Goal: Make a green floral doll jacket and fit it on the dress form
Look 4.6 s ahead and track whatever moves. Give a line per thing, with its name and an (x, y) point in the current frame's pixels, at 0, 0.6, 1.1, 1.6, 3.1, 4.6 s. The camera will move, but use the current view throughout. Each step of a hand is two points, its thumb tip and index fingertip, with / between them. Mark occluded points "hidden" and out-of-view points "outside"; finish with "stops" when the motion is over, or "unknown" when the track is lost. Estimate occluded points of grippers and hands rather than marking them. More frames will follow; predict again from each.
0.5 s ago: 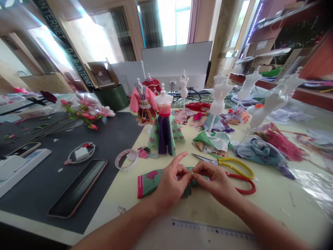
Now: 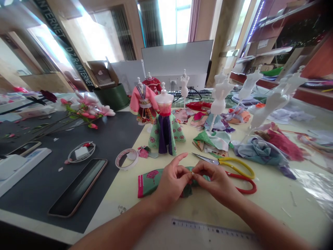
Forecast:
small gold ornament: (192, 173) (193, 174) (191, 172) (192, 173) (193, 166) (195, 170)
left hand: (196, 172)/(186, 153) (197, 173)/(187, 153) (196, 169)/(187, 154) (197, 170)/(186, 153) (195, 169)/(193, 166) (197, 173)/(195, 171)

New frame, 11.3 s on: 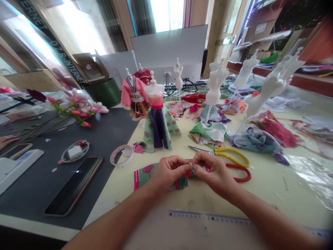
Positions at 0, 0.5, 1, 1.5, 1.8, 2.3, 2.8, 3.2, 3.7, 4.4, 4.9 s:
small gold ornament: (191, 164) (189, 163) (188, 162) (188, 162) (189, 162) (187, 163) (188, 163) (190, 167) (186, 162) (184, 159) (188, 165)
left hand: (193, 166)/(192, 168) (189, 162)/(191, 166) (189, 163)/(190, 165) (189, 163)/(190, 166) (190, 164)/(190, 166) (189, 164)/(189, 166) (190, 165)/(189, 166) (193, 171)/(192, 171) (188, 163)/(188, 165) (185, 161)/(187, 163) (187, 165)/(191, 169)
right hand: (196, 167)/(196, 170) (195, 165)/(196, 168) (194, 165)/(196, 167) (193, 165)/(195, 168) (192, 165)/(195, 167) (192, 164)/(194, 167) (193, 164)/(194, 166) (192, 165)/(194, 168) (193, 161)/(194, 165) (192, 161)/(189, 158) (190, 168)/(186, 164)

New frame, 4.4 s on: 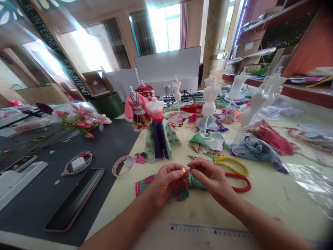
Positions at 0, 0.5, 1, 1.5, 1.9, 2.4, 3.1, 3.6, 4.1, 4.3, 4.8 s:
small gold ornament: (184, 169) (187, 175) (188, 177) (190, 172) (189, 172) (188, 174) (187, 173) (185, 172) stops
left hand: (185, 171)/(186, 173) (187, 175)/(191, 179) (186, 174)/(188, 181) (185, 169)/(185, 171) (186, 178)/(189, 172) (183, 178)/(188, 178) (182, 176)/(185, 176) (182, 171)/(182, 175) (183, 168)/(181, 172) (185, 169)/(182, 173) (187, 172)/(184, 176)
right hand: (192, 171)/(188, 168) (190, 179)/(186, 174) (190, 180)/(186, 175) (191, 175)/(189, 173) (191, 170)/(189, 175) (189, 172)/(186, 177) (188, 172)/(186, 176) (189, 170)/(187, 178) (190, 174)/(187, 168) (190, 176)/(186, 167) (190, 175)/(185, 171)

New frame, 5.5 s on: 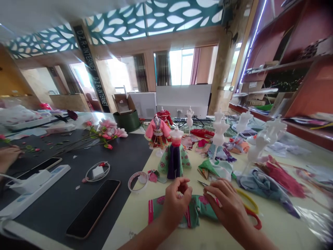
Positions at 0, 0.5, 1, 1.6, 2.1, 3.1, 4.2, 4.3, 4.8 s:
left hand: (191, 187)/(190, 182) (164, 139)/(164, 137) (169, 129)/(172, 127) (170, 132)/(174, 129) (172, 131)/(174, 130) (179, 130)/(176, 131) stops
right hand: (207, 192)/(204, 190) (186, 142)/(185, 141) (177, 133)/(178, 132) (177, 133)/(178, 133) (175, 132)/(178, 133) (176, 132)/(179, 134) (177, 134)/(175, 133) stops

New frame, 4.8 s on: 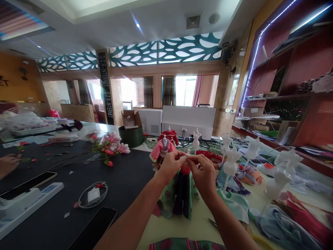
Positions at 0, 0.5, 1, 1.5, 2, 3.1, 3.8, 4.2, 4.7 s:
left hand: (190, 156)/(189, 157) (190, 156)/(189, 157) (190, 157)/(188, 156) (189, 158)/(189, 156) (190, 159)/(189, 155) (191, 158)/(188, 154) (181, 156)/(178, 155) (164, 155)/(167, 157) (179, 162)/(179, 158)
right hand: (191, 159)/(187, 159) (191, 159)/(188, 159) (191, 158)/(190, 159) (189, 157)/(189, 156) (189, 159)/(188, 155) (191, 162)/(190, 156) (197, 167)/(197, 160) (213, 179)/(211, 171) (233, 202)/(228, 194)

